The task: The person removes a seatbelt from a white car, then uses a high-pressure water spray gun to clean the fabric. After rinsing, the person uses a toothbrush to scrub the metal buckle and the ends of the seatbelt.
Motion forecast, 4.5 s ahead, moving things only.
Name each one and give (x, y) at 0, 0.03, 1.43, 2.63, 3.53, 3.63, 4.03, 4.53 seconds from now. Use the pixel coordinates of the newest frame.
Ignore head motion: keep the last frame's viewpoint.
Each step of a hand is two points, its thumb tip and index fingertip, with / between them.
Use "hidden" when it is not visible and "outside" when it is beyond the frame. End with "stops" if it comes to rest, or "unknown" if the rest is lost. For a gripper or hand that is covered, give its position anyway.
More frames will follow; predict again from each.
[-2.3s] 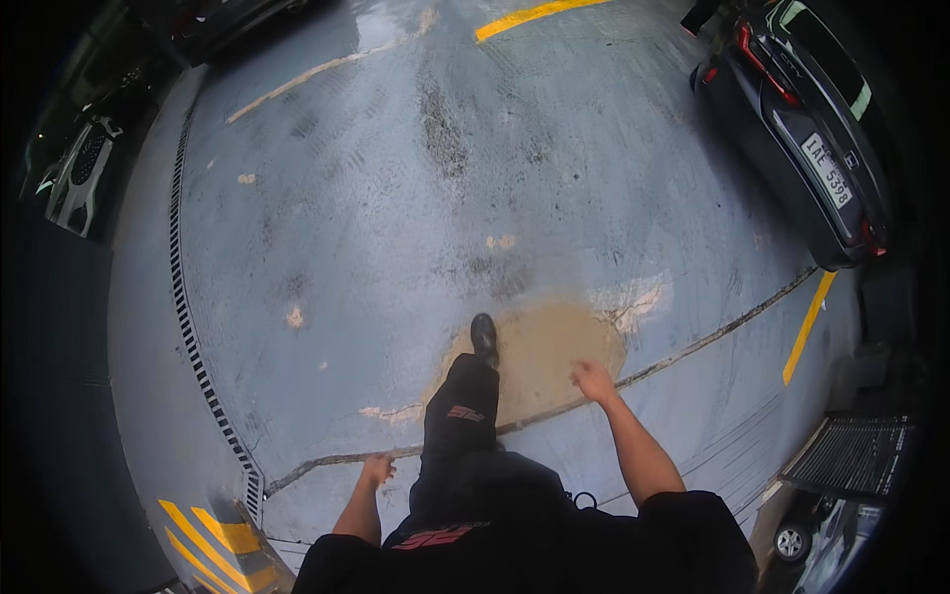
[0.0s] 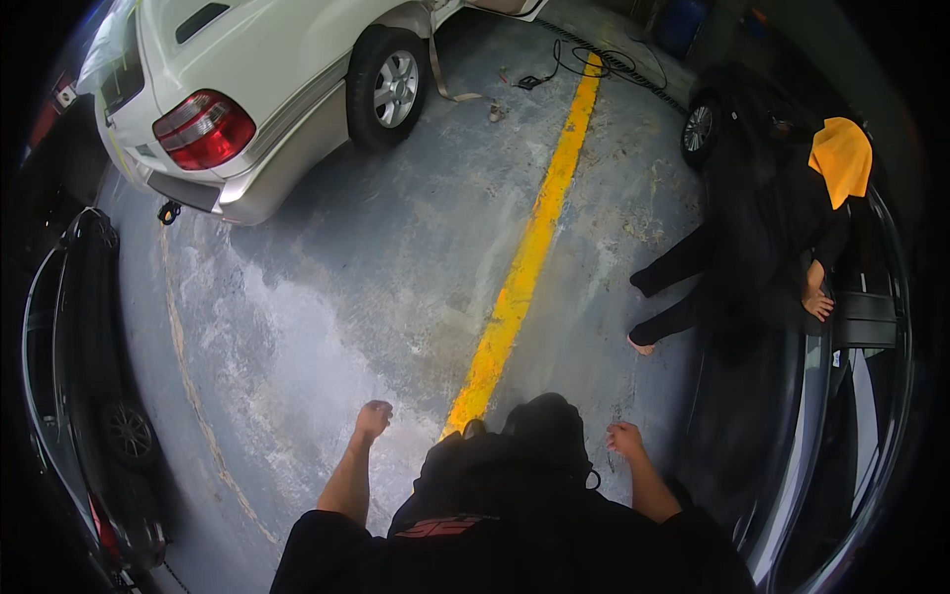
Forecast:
beige seatbelt: (438, 77) (438, 77) (438, 77) (398, 61) (395, 57) (401, 54) (418, 46) (434, 44)
left hand: (393, 425)/(395, 427) (390, 396)/(392, 398) (472, 27)/(472, 32) outside outside outside outside outside
right hand: (609, 429)/(609, 432) (612, 422)/(612, 424) (628, 89)/(626, 92) (585, 58)/(586, 62) outside outside outside outside

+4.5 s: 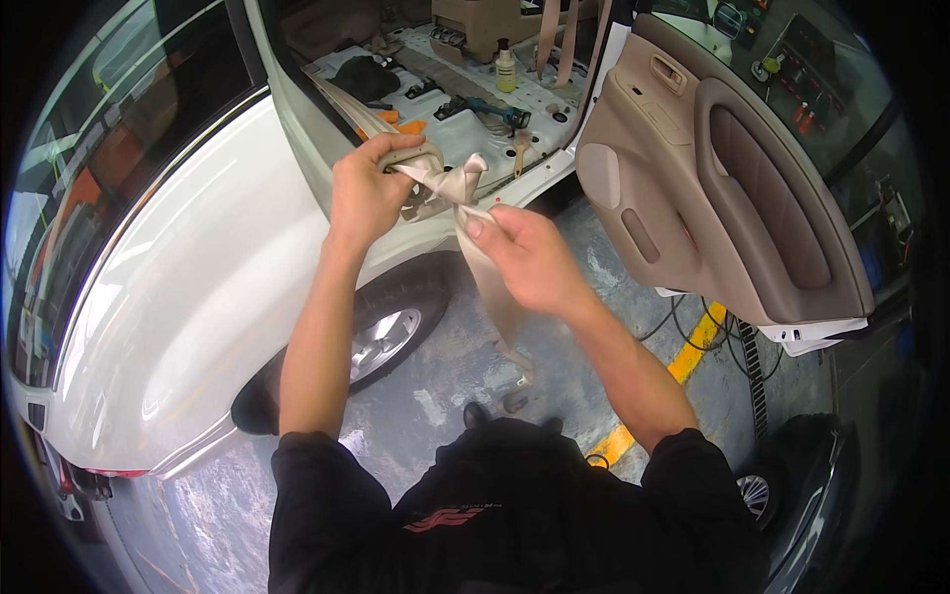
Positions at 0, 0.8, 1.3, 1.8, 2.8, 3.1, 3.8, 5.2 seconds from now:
beige seatbelt: (478, 255) (554, 154) (499, 112) (507, 78) (419, 132) (348, 146) (273, 161) (256, 152)
left hand: (414, 169)/(417, 138) (383, 77)/(365, 58) (327, 57)/(306, 46) (296, 69)/(269, 60) (276, 80)/(261, 84) (268, 64)/(270, 63) (314, 118)/(322, 58) (230, 171)/(208, 197)
right hand: (471, 223)/(477, 243) (557, 92)/(533, 108) (505, 35)/(488, 49) (499, 14)/(483, 25) (465, 120)/(453, 136) (361, 171)/(348, 167) (267, 234)/(264, 190) (257, 235)/(243, 186)

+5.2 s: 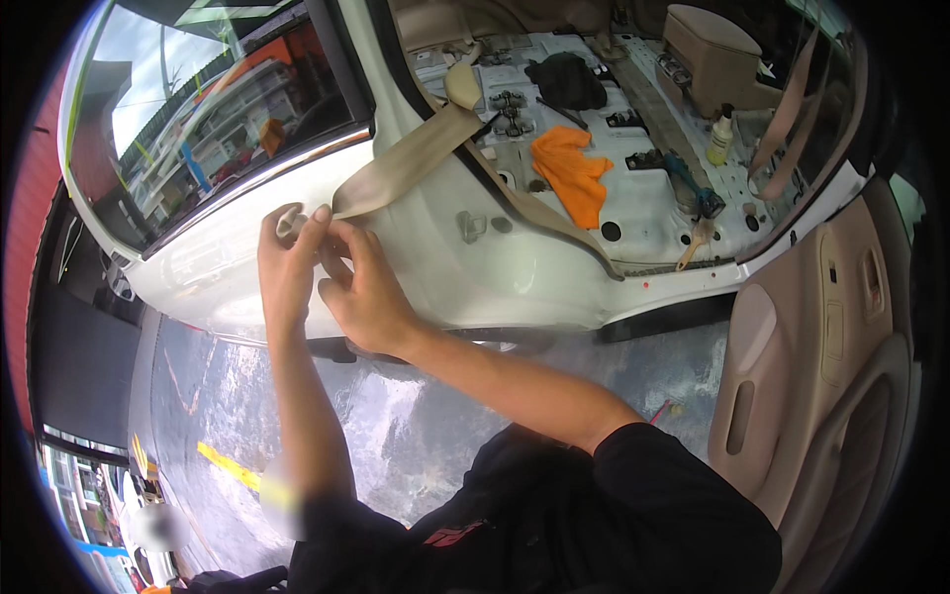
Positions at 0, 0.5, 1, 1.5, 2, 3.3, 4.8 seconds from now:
beige seatbelt: (338, 212) (344, 260) (403, 279) (426, 273) (444, 270) (454, 280) (476, 332)
white rear car door with beige inner panel: (824, 386) (824, 386) (824, 386) (824, 465) (796, 458) (704, 247) (600, 217)
left hand: (319, 209)/(304, 211) (328, 201)/(313, 199) (337, 191)/(324, 188) (344, 178)/(331, 173) (350, 196)/(338, 187) (352, 204)/(339, 198) (470, 436)/(483, 436)
right hand: (332, 283)/(330, 227) (532, 381)/(541, 359) unknown

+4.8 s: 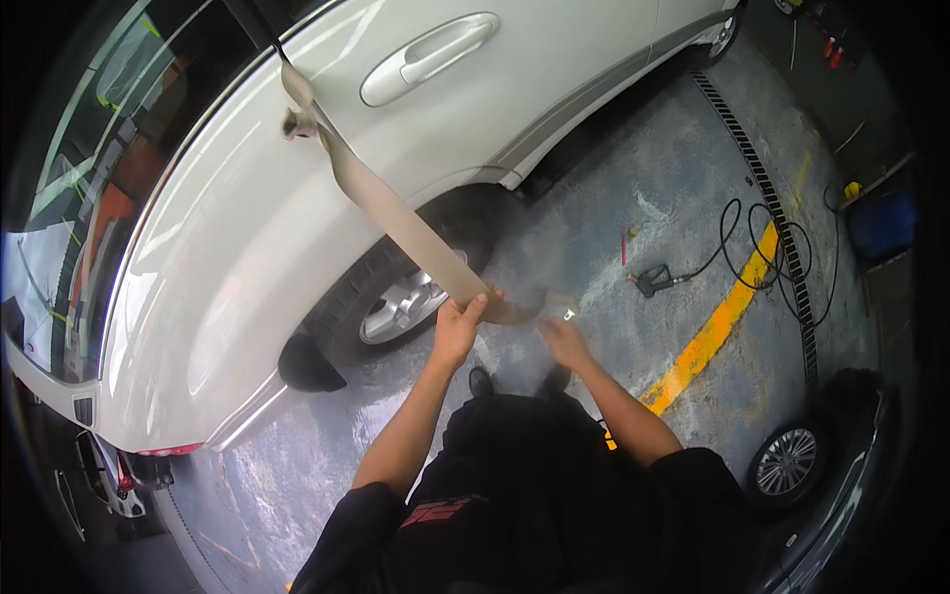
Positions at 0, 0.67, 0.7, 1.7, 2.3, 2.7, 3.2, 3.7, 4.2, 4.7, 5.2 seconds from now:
beige seatbelt: (423, 245) (419, 231) (419, 231) (419, 231) (419, 231) (419, 231) (419, 231) (419, 231) (392, 216) (420, 178) (384, 179)
left hand: (481, 294)/(491, 292) (458, 362)/(448, 353) (468, 373)/(458, 363) (595, 444)/(590, 438) (726, 350)/(720, 347) (750, 369)/(737, 372) (646, 425)/(634, 431) (453, 274)/(414, 284) (313, 137)/(280, 138) (300, 117)/(276, 122) (304, 137)/(299, 134)
right hand: (541, 329)/(540, 321) (634, 440)/(637, 437) (644, 452)/(646, 450) (725, 483)/(720, 482) (784, 443)/(776, 449) (803, 347)/(800, 351) (729, 301)/(731, 303) (641, 193)/(640, 194) (387, 59)/(375, 63) (311, 84)/(272, 98) (309, 111)/(258, 135)

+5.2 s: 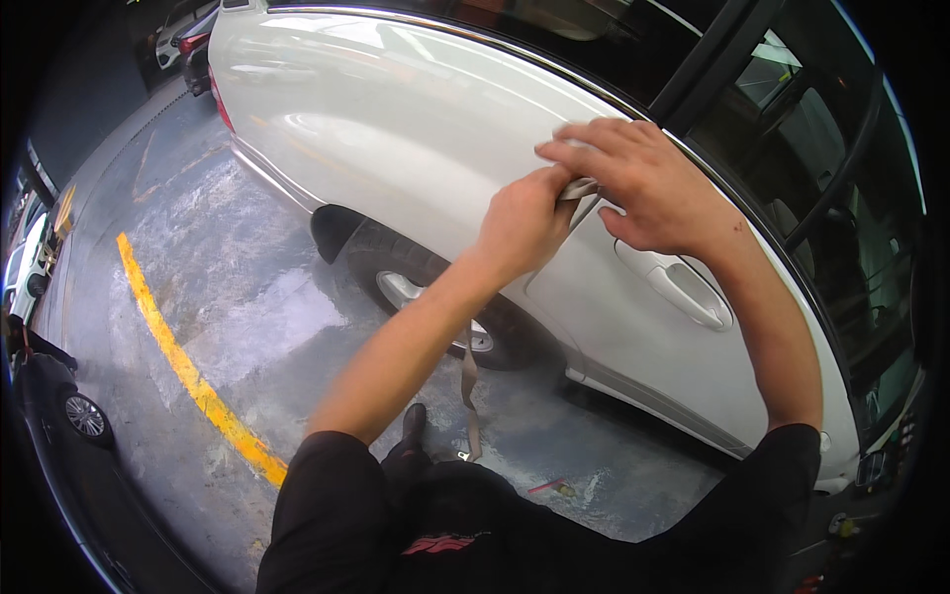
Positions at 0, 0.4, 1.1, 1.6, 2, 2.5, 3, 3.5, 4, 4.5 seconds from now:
beige seatbelt: (546, 249) (597, 232) (539, 322) (504, 369) (472, 382) (479, 454) (518, 552) (397, 576) outside outside
left hand: (577, 192)/(578, 183) (577, 192)/(557, 191) (423, 334)/(447, 322) (458, 463)/(444, 433) (435, 558)/(457, 547) outside/(388, 583) outside outside outside outside
right hand: (606, 194)/(571, 147) (631, 187)/(619, 168) (639, 260)/(636, 246) (593, 345)/(557, 345) (537, 397)/(511, 387) outside outside outside outside outside

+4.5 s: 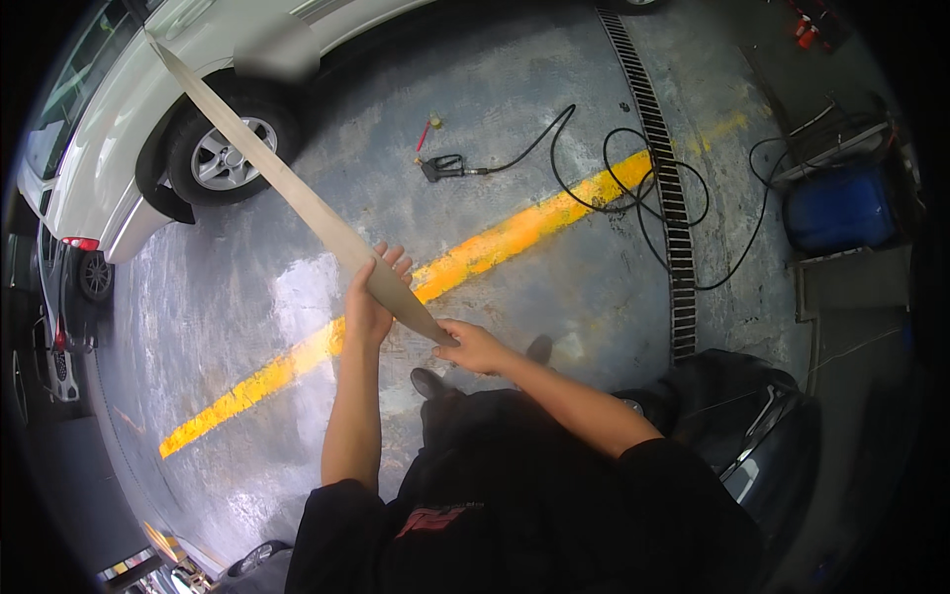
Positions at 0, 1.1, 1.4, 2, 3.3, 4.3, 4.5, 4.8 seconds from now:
beige seatbelt: (327, 226) (321, 187) (368, 200) stops
left hand: (372, 265)/(386, 250) (331, 197)/(344, 203) (336, 205)/(337, 222) (417, 235)/(417, 245) (628, 213)/(621, 218) (766, 144)/(759, 148) (769, 163)/(762, 165) (784, 165)/(773, 168)
right hand: (435, 348)/(435, 327) (579, 206)/(580, 210) (534, 129)/(537, 135) (528, 137)/(531, 144) (818, 269)/(818, 271) unknown

